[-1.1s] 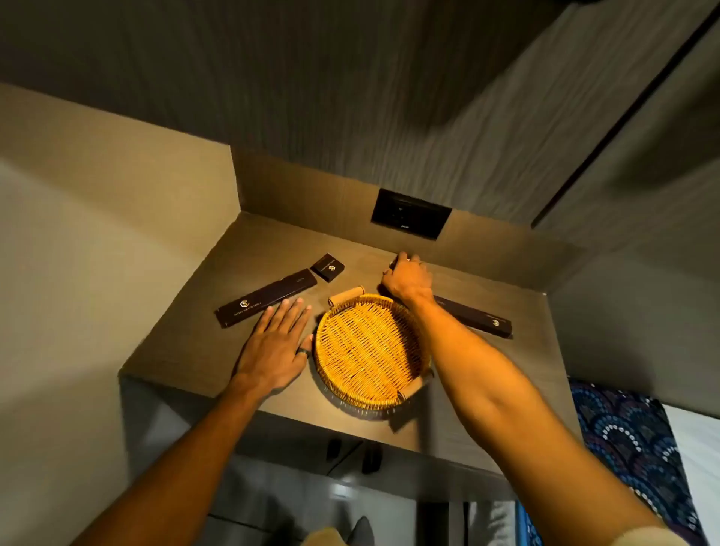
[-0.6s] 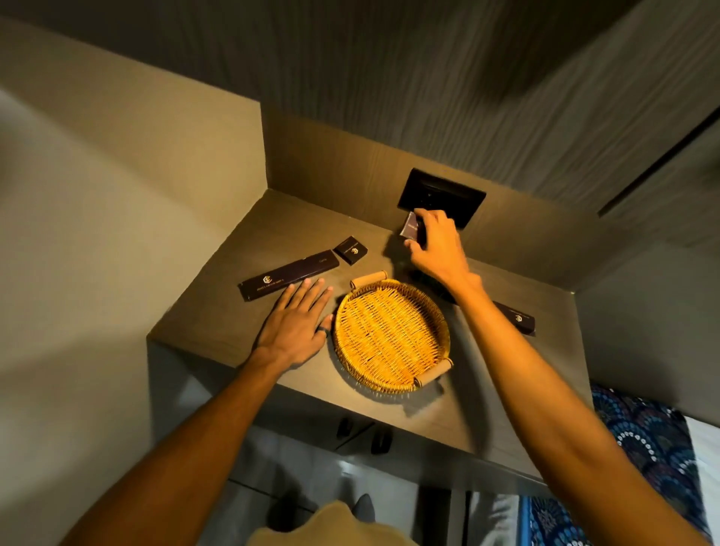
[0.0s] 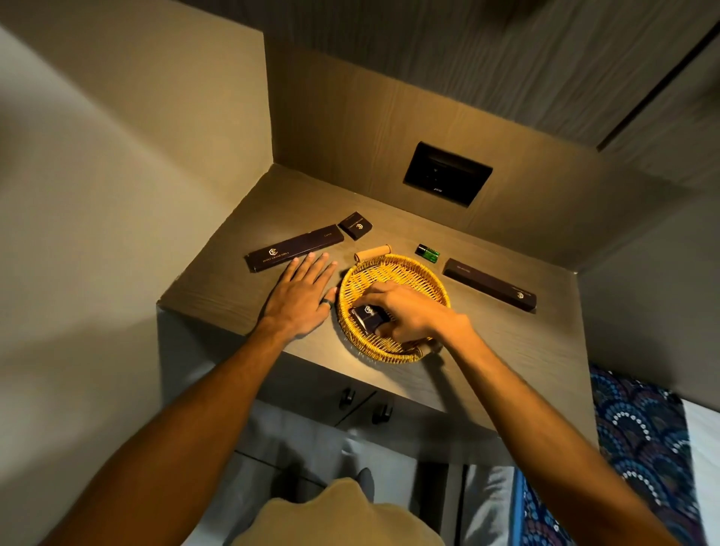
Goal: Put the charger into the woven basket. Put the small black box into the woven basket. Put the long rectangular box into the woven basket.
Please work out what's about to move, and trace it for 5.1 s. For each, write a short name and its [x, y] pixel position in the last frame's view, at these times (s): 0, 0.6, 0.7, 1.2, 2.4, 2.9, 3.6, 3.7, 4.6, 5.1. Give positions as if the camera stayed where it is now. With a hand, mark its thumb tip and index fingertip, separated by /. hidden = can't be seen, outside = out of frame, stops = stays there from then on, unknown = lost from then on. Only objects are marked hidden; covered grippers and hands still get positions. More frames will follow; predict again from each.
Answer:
small dark square box: [356, 225] [356, 225] [350, 221] [367, 203] [395, 303] stops
long dark rectangular box: [489, 285] [489, 285] [489, 285] [489, 285] [489, 285] [496, 287] [422, 325] [422, 325] [423, 314] [423, 314]
long flat dark box: [295, 248] [295, 248] [295, 248] [295, 248] [295, 248] [295, 248] [295, 248] [295, 248] [295, 242] [350, 208]
left hand: [331, 291]/[332, 259] [332, 291]/[333, 260] [332, 291]/[332, 259] [333, 288]/[332, 259] [332, 290]/[333, 260] [332, 290]/[334, 260] [333, 292]/[334, 262] [330, 289]/[332, 259] [330, 301]/[324, 272] [317, 285]/[319, 251]
right hand: [381, 333]/[356, 299] [354, 226]/[365, 194] [351, 230]/[356, 204] [369, 229]/[366, 195] [430, 269]/[442, 235] [489, 296]/[496, 281] [435, 327]/[416, 303] [429, 325]/[409, 300] [299, 259]/[290, 236] [361, 231]/[349, 194]

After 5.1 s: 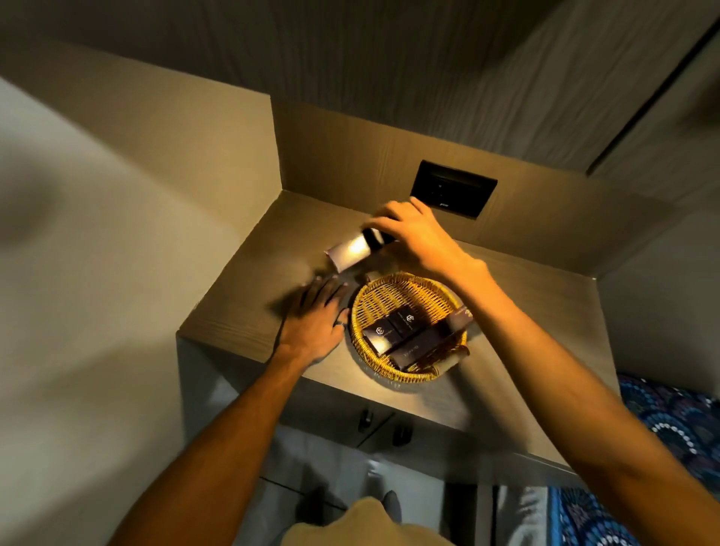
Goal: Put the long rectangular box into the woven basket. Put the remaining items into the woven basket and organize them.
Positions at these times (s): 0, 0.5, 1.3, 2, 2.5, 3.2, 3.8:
long flat dark box: [372, 241] [423, 301] [418, 306] [426, 308] stops
small green and black item: hidden hidden hidden [481, 285] [449, 297] [455, 308] hidden
left hand: [345, 315]/[345, 282] [359, 322]/[358, 291] [360, 322]/[358, 291] [363, 331]/[361, 300] [359, 321]/[357, 292] [360, 322]/[358, 292] [397, 287]/[409, 260]
right hand: [385, 261]/[370, 226] [432, 307]/[410, 284] [445, 300]/[428, 264] [479, 295]/[479, 283] [455, 313]/[439, 298] [446, 319]/[451, 295] [433, 346]/[460, 313]

